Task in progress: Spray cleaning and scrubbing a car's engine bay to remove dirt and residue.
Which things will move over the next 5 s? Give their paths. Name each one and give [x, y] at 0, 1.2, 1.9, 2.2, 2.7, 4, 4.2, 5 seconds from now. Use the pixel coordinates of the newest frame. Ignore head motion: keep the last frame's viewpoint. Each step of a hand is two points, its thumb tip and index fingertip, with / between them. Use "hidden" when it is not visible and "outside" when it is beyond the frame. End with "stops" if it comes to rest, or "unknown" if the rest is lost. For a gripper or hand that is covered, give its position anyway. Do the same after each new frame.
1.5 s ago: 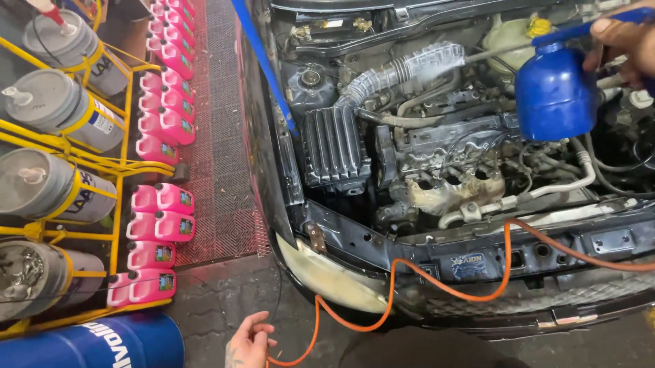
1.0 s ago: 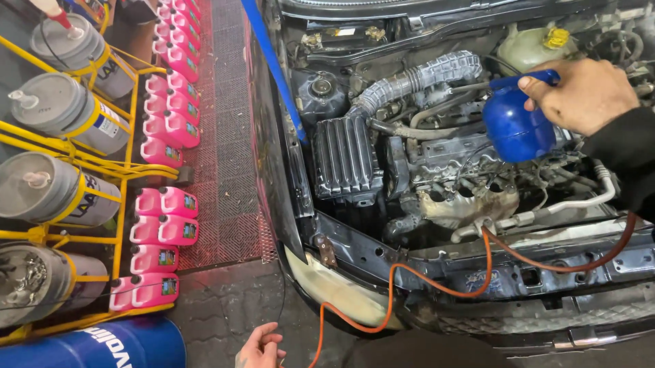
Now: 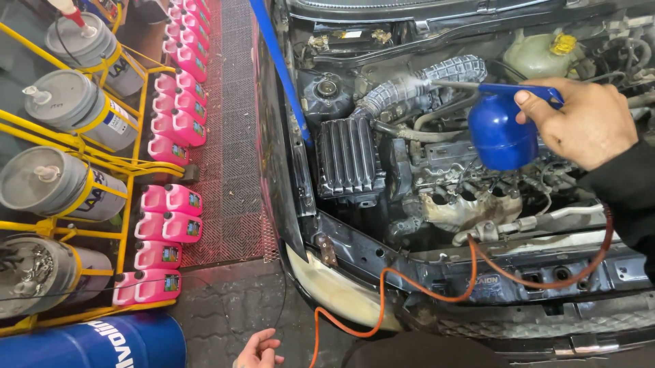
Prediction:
blue spray gun with canister: [503, 123] [404, 122] [352, 59] [359, 83] [419, 204] outside outside outside
orange coiled air hose: [385, 271] [351, 267] [325, 251] [332, 254] [376, 322] outside outside outside
right hand: [528, 95]/[533, 97] [416, 93]/[412, 89] [356, 26]/[358, 23] [362, 52]/[362, 47] [427, 188]/[421, 166] outside outside outside

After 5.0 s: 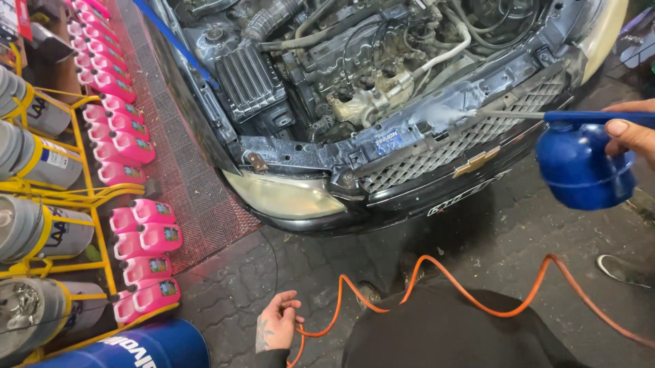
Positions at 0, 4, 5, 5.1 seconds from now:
blue spray gun with canister: [583, 158] [282, 343] [342, 265] [350, 257]
orange scrub brush: hidden [111, 214] [221, 136] [229, 123]
orange coiled air hose: [423, 259] [172, 329] [272, 281] [279, 280]
left hand: [288, 315]/[295, 295] [85, 243]/[92, 234] [224, 161]/[217, 140] [234, 151]/[227, 128]
right hand: [614, 125]/[608, 112] outside [372, 299]/[375, 268] [387, 287]/[388, 255]

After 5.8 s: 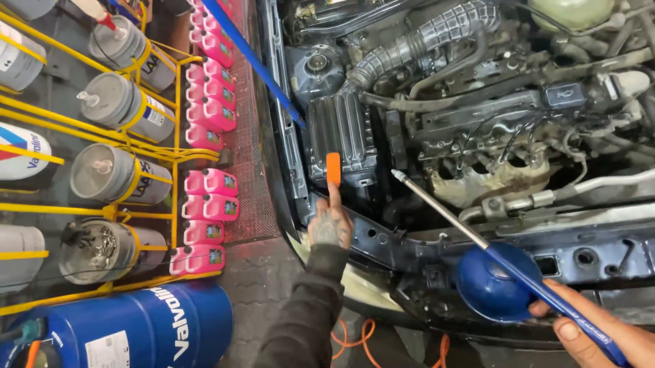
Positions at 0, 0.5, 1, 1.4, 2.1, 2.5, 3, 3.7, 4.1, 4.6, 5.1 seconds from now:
blue spray gun with canister: [499, 278] [506, 241] [501, 227] [535, 236] [550, 234] [548, 242] [559, 262] [543, 295] [550, 291] [550, 288] [579, 272]
orange scrub brush: [334, 176] [339, 127] [354, 119] [391, 164] [385, 162] [382, 138] [394, 183] [385, 193] [393, 165] [394, 178] [426, 147]
orange coiled air hose: [366, 332] [385, 331] [386, 317] [404, 323] [414, 319] [419, 325] [424, 347] [408, 345] [417, 336] [416, 335] [424, 333]
left hand: [340, 203]/[329, 177] [347, 160]/[337, 137] [357, 152]/[350, 132] [395, 193]/[386, 165] [392, 196]/[383, 171] [389, 176]/[380, 154] [398, 207]/[388, 183] [367, 199]/[363, 193] [372, 189]/[371, 185] [377, 191]/[372, 191] [412, 167]/[405, 169]
right hand: [560, 326]/[548, 286] [555, 259]/[548, 229] [543, 237]/[541, 208] [580, 258]/[580, 225] [601, 258]/[592, 225] [596, 259]/[585, 228] [605, 278]/[596, 244] [585, 318]/[581, 287] [586, 325]/[579, 292] [587, 321]/[585, 289] [623, 303]/[627, 272]

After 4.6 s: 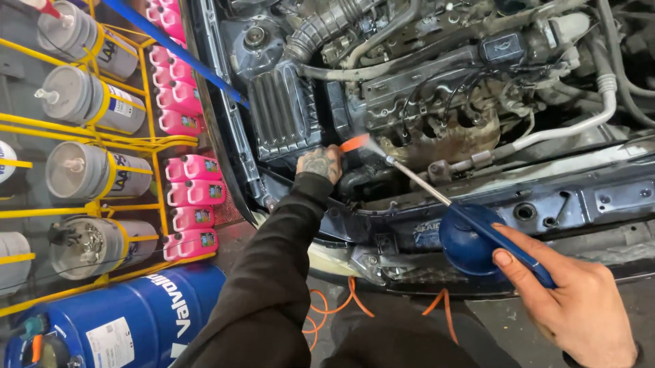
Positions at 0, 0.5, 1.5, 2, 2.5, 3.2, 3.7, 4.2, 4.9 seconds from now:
blue spray gun with canister: [475, 235] [496, 217] [510, 202] [524, 205] [556, 208] outside outside [654, 140] [589, 164]
orange scrub brush: [351, 144] [374, 108] [367, 88] [426, 69] [451, 69] [426, 73] [429, 96] [375, 118] [355, 134]
orange coiled air hose: [352, 292] [354, 290] [364, 283] [362, 293] [443, 300] [504, 291] [527, 283] [509, 275] [472, 289]
left hand: [335, 159]/[332, 159] [362, 131]/[357, 133] [361, 101]/[353, 106] [413, 77]/[400, 92] [435, 84]/[423, 93] [404, 96]/[393, 102] [405, 104]/[396, 114] [366, 122]/[348, 132] [347, 146]/[332, 150]
right hand: [506, 263]/[507, 233] [531, 243]/[538, 212] [551, 226]/[559, 196] [569, 227]/[584, 199] [616, 229]/[622, 200] outside outside outside [647, 171]/[632, 140]

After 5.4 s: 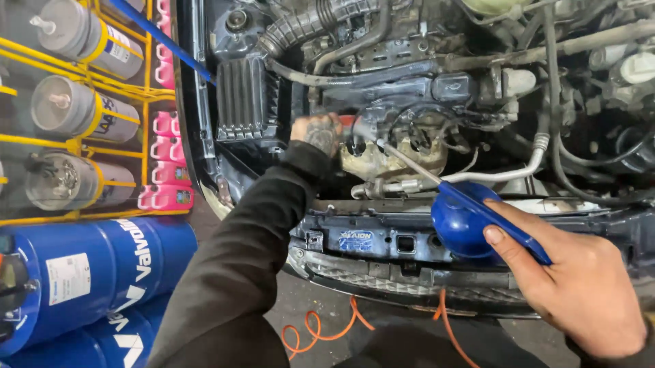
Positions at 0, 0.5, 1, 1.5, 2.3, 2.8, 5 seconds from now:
blue spray gun with canister: [467, 216] [474, 211] [437, 209] [378, 241] [399, 221] [424, 209] [455, 209]
orange scrub brush: [346, 121] [264, 105] [272, 212] [234, 221] [330, 128] [348, 145] [338, 125]
orange coiled air hose: [354, 312] [358, 317] [323, 333] [275, 335] [340, 338] [385, 320] [329, 321]
left hand: [326, 118]/[326, 120] [247, 111]/[239, 120] [266, 232]/[266, 246] [235, 242]/[234, 250] [340, 155]/[340, 167] [358, 166]/[364, 179] [316, 136]/[314, 141]
right hand: [501, 240]/[503, 205] [501, 232]/[505, 199] [462, 213]/[467, 186] [394, 238]/[403, 211] [435, 231]/[438, 203] [461, 221]/[462, 195] [498, 221]/[497, 194]

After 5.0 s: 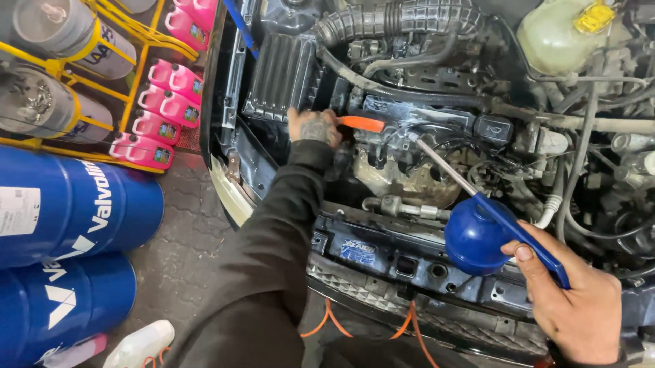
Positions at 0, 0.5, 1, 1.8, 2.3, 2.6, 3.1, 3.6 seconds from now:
blue spray gun with canister: [480, 231] [467, 218] [472, 230] [463, 243] [440, 204] [436, 198] [445, 251] [447, 237]
orange scrub brush: [357, 123] [373, 116] [329, 117] [346, 156] [339, 129] [328, 130] [344, 153] [364, 137]
orange coiled air hose: [329, 312] [328, 309] [332, 305] [364, 363] [362, 348] [352, 338] [381, 333] [377, 339]
left hand: [334, 127]/[329, 131] [340, 119]/[334, 124] [304, 144]/[303, 147] [338, 175]/[343, 190] [335, 155]/[330, 154] [321, 157]/[319, 158] [348, 173]/[348, 166] [374, 150]/[366, 144]
right hand: [521, 251]/[524, 227] [524, 251]/[518, 224] [506, 248]/[514, 223] [496, 254]/[501, 231] [466, 204]/[472, 181] [462, 201]/[466, 176] [467, 260]/[476, 235] [479, 236]/[485, 215]

